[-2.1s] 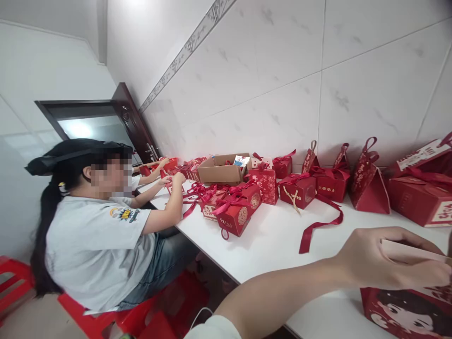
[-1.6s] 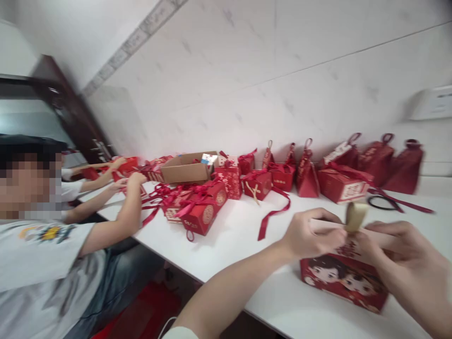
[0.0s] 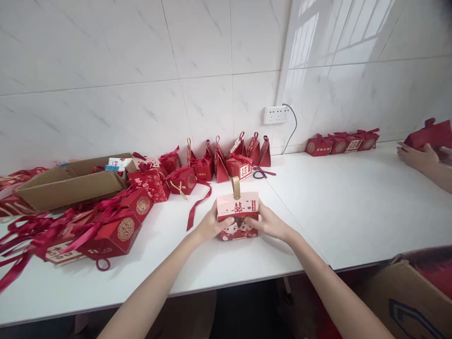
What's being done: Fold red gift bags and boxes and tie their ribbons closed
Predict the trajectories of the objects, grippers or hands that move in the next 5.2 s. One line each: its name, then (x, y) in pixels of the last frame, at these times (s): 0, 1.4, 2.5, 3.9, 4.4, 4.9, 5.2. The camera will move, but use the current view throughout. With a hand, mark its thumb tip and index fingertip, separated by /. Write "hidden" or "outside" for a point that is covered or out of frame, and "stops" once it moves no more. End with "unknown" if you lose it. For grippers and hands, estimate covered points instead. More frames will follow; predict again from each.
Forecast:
red gift bag with cartoon couple and gold loop: (237, 217) (329, 334) outside hidden hidden hidden hidden
left hand: (234, 218)/(231, 204) outside outside unknown

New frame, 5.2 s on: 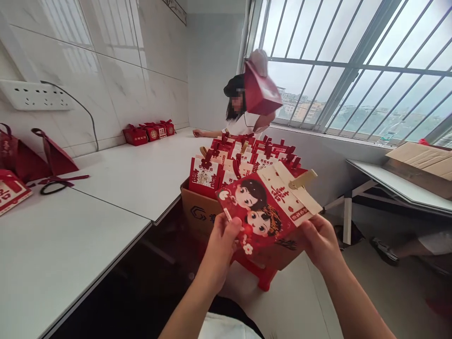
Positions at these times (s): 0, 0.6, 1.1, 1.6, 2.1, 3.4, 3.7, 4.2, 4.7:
red gift bag with cartoon couple and gold loop: (267, 209) (275, 216) (273, 216) (305, 194) (315, 193) (292, 201) stops
left hand: (240, 216)/(239, 212) (244, 212)/(272, 224) (278, 228)/(238, 199) (255, 235)/(260, 215) (237, 241)/(245, 225) (250, 249)/(254, 229) (249, 250)/(250, 232) (251, 254)/(252, 235) (250, 258)/(251, 238)
right hand: (299, 220)/(287, 220) (308, 214)/(302, 232) (290, 212)/(281, 210) (324, 196)/(322, 194) (334, 187)/(337, 194) (270, 170)/(272, 163) (262, 164)/(263, 164) (268, 159)/(272, 158) (268, 165)/(269, 158)

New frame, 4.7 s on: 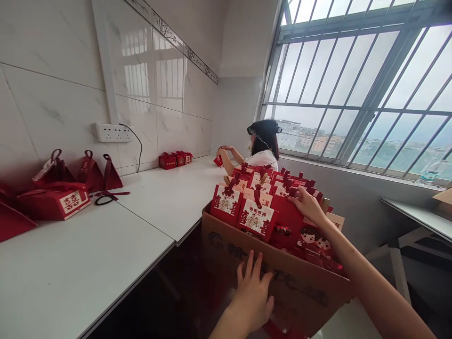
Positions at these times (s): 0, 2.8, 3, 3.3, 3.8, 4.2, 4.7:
red gift box with ribbon bow: hidden (11, 268) outside outside hidden hidden hidden
left hand: (273, 301)/(272, 276) (26, 290)/outside (10, 293)/outside (44, 309)/(47, 303) (42, 308)/(30, 319) outside outside
right hand: (289, 197)/(290, 190) (11, 277)/(41, 231) outside outside unknown

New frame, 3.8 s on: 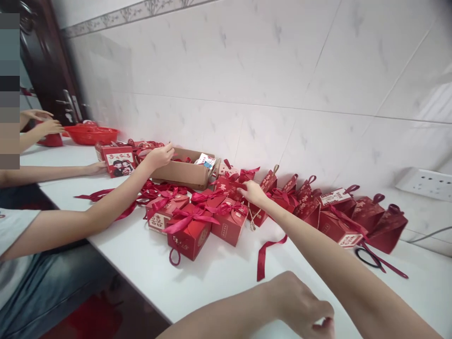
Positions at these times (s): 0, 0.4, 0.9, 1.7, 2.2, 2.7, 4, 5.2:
red floral gift bag with gold characters: (232, 190) (278, 180) (335, 283) (354, 299) (364, 306) (367, 308) (361, 309) (362, 311)
left hand: (325, 322)/(318, 319) (304, 287)/(306, 291) (314, 247)/(312, 240) (367, 262)/(358, 267) (374, 269)/(365, 275) (372, 266)/(363, 270) (358, 269)/(353, 270) (358, 271)/(355, 272)
right hand: (239, 186)/(241, 185) (305, 169)/(303, 180) (371, 268)/(357, 272) (369, 279)/(372, 292) (372, 281)/(380, 295) (378, 284)/(384, 279) (378, 281)/(385, 280) (379, 283)/(382, 283)

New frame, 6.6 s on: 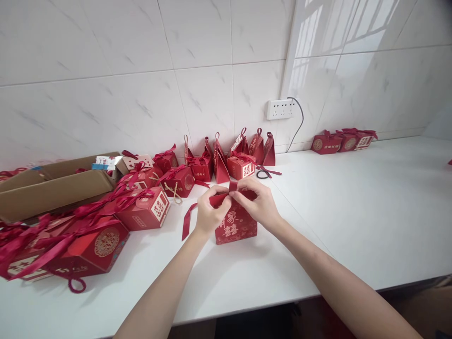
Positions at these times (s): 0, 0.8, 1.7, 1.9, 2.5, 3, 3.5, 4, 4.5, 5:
red floral gift bag with gold characters: (235, 218) (237, 219) (236, 219) (236, 219) (234, 213) (251, 186) (237, 193) (249, 194) (236, 186) (241, 187)
left hand: (229, 195)/(231, 195) (231, 194)/(232, 195) (231, 192)/(231, 194) (231, 192)/(231, 193) (226, 189)/(225, 185) (242, 203)/(232, 184) (232, 192)/(221, 183) (247, 219)/(247, 209) (207, 186)/(212, 185) (221, 192)/(218, 196)
right hand: (232, 192)/(234, 193) (236, 187)/(234, 193) (240, 193)/(236, 195) (239, 193)/(236, 194) (239, 190)/(238, 184) (264, 172)/(262, 175) (244, 182)/(234, 185) (245, 182)/(238, 186) (249, 178)/(244, 180) (250, 176)/(250, 175)

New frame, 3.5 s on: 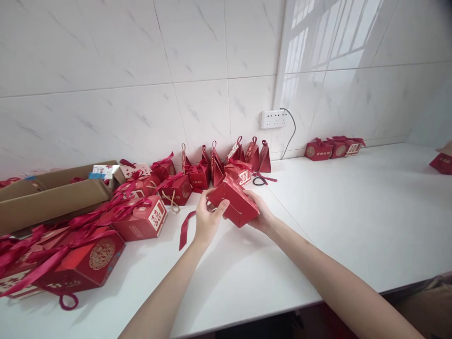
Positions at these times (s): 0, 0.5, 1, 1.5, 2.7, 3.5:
red floral gift bag with gold characters: (234, 201) (246, 202) (233, 193) (238, 194) (228, 188) (231, 197)
left hand: (229, 199)/(219, 191) (244, 227)/(244, 217) (205, 195)/(210, 193) (219, 200)/(216, 204) (215, 197)/(230, 197) (214, 196)/(235, 207)
right hand: (241, 190)/(231, 193) (242, 189)/(235, 194) (246, 186)/(241, 187) (246, 184)/(247, 183) (233, 200)/(236, 182) (238, 194)/(243, 183)

